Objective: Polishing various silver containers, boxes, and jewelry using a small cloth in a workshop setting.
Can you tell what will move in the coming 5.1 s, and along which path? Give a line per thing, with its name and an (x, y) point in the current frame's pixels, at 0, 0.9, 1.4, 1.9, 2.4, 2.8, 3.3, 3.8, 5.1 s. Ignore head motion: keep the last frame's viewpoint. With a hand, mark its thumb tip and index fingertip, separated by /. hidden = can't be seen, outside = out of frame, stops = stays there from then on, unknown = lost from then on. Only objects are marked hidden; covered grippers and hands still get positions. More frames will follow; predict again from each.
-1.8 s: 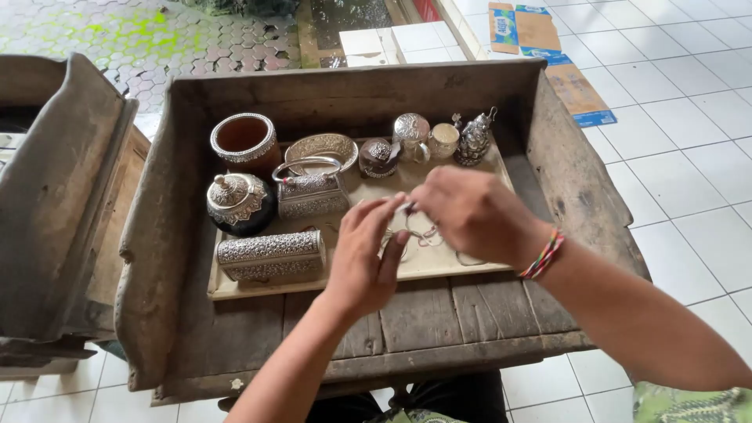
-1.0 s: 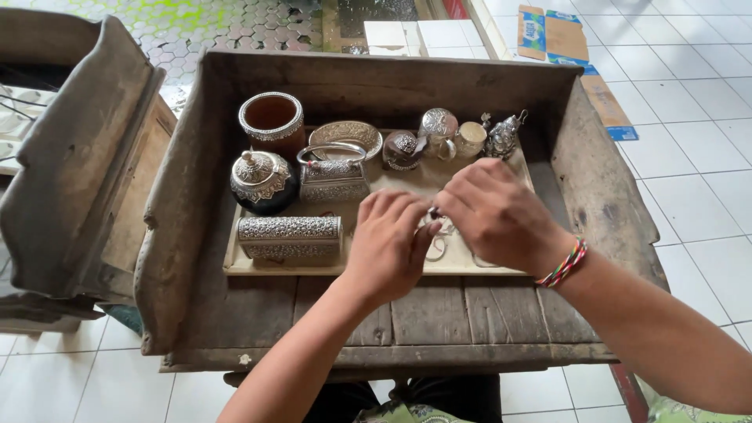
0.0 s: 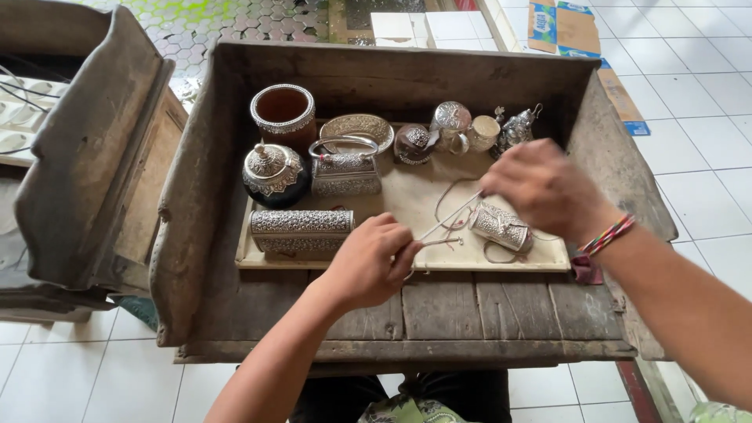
small maroon polishing cloth: (485, 192) (486, 180) (487, 173) (455, 194) (529, 168) (519, 173) (506, 179) (493, 185) (476, 203)
small engraved silver purse: (501, 227) (501, 227) (501, 227) (501, 227) (501, 227) (501, 227) (510, 207) (516, 207) (501, 225)
silver chain strap: (439, 224) (427, 223) (408, 236) (408, 257) (419, 254) (400, 245) (377, 236) stops
silver chain strap: (447, 204) (447, 204) (447, 204) (447, 204) (447, 204) (447, 204) (447, 204) (506, 245) (508, 252)
left hand: (417, 248)/(400, 260) (397, 248)/(376, 263) (391, 243)/(385, 224) (405, 222)/(405, 221) (432, 274)/(418, 252) (417, 229)/(422, 208) (476, 215)/(482, 193) (471, 203)/(472, 199) (471, 209)/(472, 207)
right hand: (494, 183)/(486, 189) (538, 161)/(527, 163) (486, 170)/(478, 169) (460, 176)/(445, 176) (547, 156)/(533, 152) (516, 187)/(509, 184) (503, 226)/(494, 186) (527, 213)/(492, 184) (498, 221)/(473, 200)

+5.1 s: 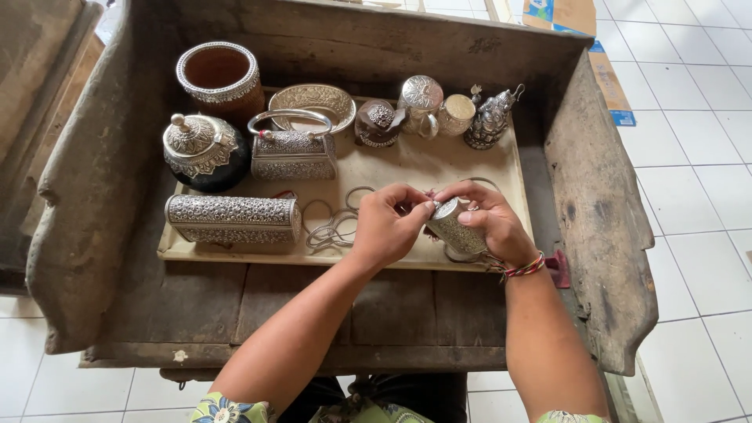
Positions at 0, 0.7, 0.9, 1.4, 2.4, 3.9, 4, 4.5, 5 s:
small engraved silver purse: (457, 227) (452, 229) (450, 230) (452, 227) (460, 245) (461, 191) (465, 193) (471, 196) (469, 198)
silver chain strap: (464, 256) (489, 186) (487, 185) (484, 183) (470, 181) (448, 246) stops
left hand: (430, 204)/(432, 201) (424, 212)/(427, 212) (416, 213)/(417, 216) (413, 212)/(418, 209) (420, 227)/(420, 226) (425, 212)/(430, 200) (426, 206)/(428, 194) (434, 200)/(435, 196) (437, 209)/(443, 213)
right hand: (455, 223)/(429, 195) (446, 227)/(434, 191) (446, 226)/(432, 199) (439, 239)/(430, 210) (447, 242)/(436, 227) (488, 162)/(471, 160) (491, 165)/(471, 158) (496, 169)/(475, 161) (494, 168)/(469, 163)

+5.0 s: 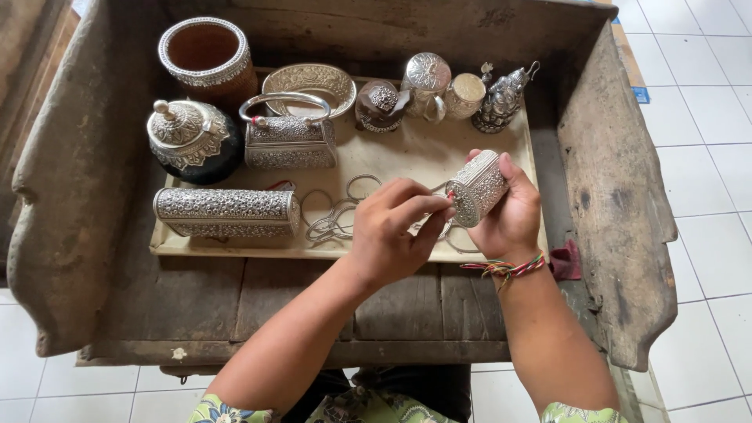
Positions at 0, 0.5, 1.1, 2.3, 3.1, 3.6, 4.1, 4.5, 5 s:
small engraved silver purse: (477, 188) (481, 192) (479, 191) (471, 195) (492, 186) (494, 186) stops
silver chain strap: (454, 237) (447, 188) (452, 239) (450, 241) (454, 235) stops
left hand: (443, 204)/(450, 208) (445, 212)/(457, 221) (443, 202)/(452, 197) (428, 201)/(436, 200) (436, 206)/(433, 205) (427, 201)/(445, 195) (441, 221)/(451, 227) (430, 204)/(438, 195) (437, 203)/(445, 196)
right hand: (505, 156)/(477, 150) (508, 159)/(476, 152) (505, 161)/(471, 154) (498, 159)/(464, 157) (530, 153)/(500, 145) (534, 155)/(502, 145) stops

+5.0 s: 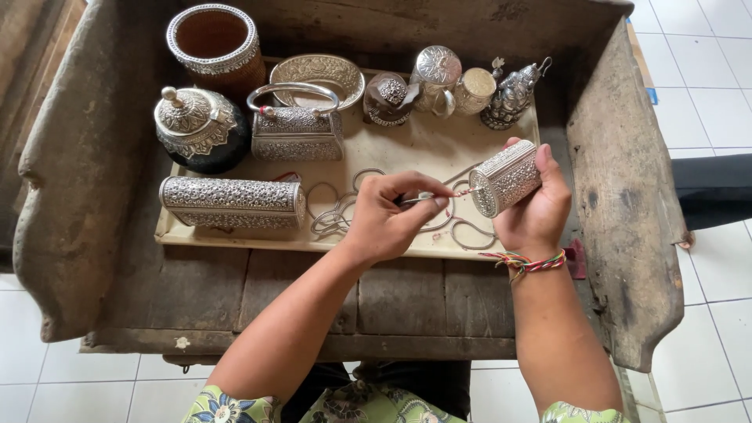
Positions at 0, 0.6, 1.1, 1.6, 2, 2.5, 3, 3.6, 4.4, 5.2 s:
small engraved silver purse: (506, 179) (514, 175) (511, 177) (497, 181) (492, 182) (487, 180) (487, 182) (488, 178) (511, 162) (512, 155)
silver chain strap: (462, 228) (465, 230) (460, 223) (461, 230) (462, 229) (459, 229) (460, 230) (461, 229) (461, 223) (450, 202)
left hand: (447, 198)/(455, 191) (453, 221)/(461, 221) (451, 206)/(456, 177) (450, 196)/(459, 196) (453, 194)/(456, 188) (443, 194)/(450, 195) (443, 199)/(455, 200) (453, 196)/(450, 188) (416, 190)/(421, 185) (381, 158)/(386, 160)
right hand: (547, 145)/(515, 138) (551, 147)/(525, 140) (551, 146)/(522, 138) (537, 150)/(506, 143) (529, 154)/(498, 147) (525, 153)/(498, 147) (526, 154)/(498, 150) (537, 159)/(516, 149) (553, 145)/(548, 140) (513, 163)/(542, 148)

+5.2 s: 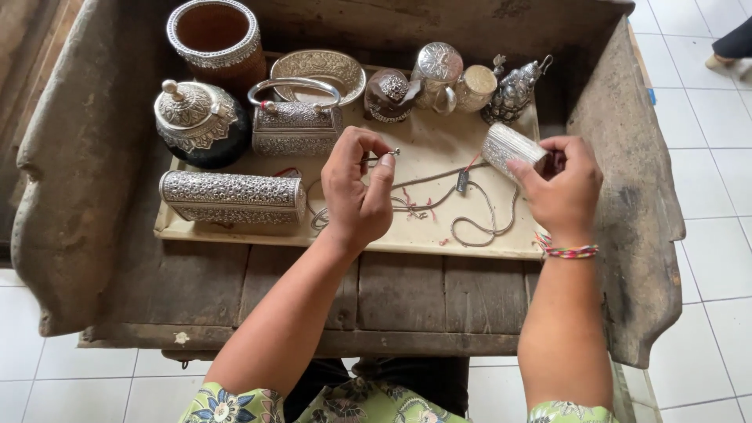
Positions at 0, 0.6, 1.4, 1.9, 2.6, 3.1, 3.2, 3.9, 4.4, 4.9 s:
small maroon polishing cloth: (550, 161) (554, 143) (505, 169) (473, 186) (469, 183) (469, 173) (465, 170) (457, 178) (443, 202) (428, 206)
silver chain strap: (452, 197) (443, 200) (432, 196) (425, 210) (425, 233) (433, 242) (436, 243) (432, 243) (435, 267) (425, 256)
left hand: (383, 152)/(388, 155) (391, 156)/(395, 153) (399, 166)/(402, 166) (427, 171)/(417, 134) (433, 185)/(439, 180) (434, 184)/(446, 187) (435, 183)/(452, 188) (435, 187)/(441, 185) (443, 229)/(426, 226) (368, 201)/(367, 176)
right hand: (513, 159)/(542, 145) (533, 139)/(553, 128) (442, 192)/(439, 196) (478, 191)/(465, 167) (472, 172)/(477, 168) (463, 169)/(465, 165) (458, 168)/(455, 164) (453, 192)/(458, 189) (438, 221)/(431, 242) (430, 222)/(429, 243)

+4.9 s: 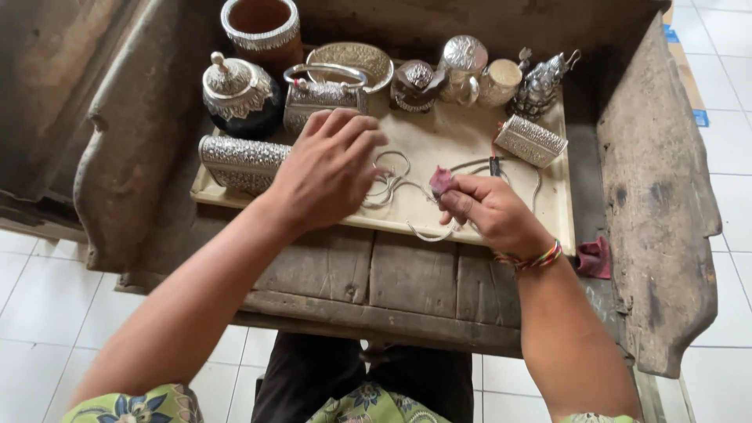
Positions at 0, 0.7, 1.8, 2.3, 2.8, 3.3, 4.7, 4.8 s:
small maroon polishing cloth: (442, 181) (475, 176) (484, 160) (460, 176) (483, 173) (463, 173) (454, 172) (453, 179)
silver chain strap: (435, 228) (447, 201) (455, 214) (447, 220) (459, 177) (446, 180) (449, 209) (445, 212)
left hand: (383, 169)/(384, 145) (389, 170)/(378, 180) (469, 172)/(479, 157) (460, 175)/(435, 188) (423, 143)/(424, 144) (420, 163)/(398, 167) (448, 181)/(441, 199) (444, 185)/(434, 168)
right hand: (442, 196)/(441, 219) (477, 186)/(478, 209) (482, 171)/(470, 186) (460, 186)/(442, 193) (489, 188)/(478, 197) (473, 189)/(457, 203) (461, 174)/(451, 201) (462, 182)/(456, 207)

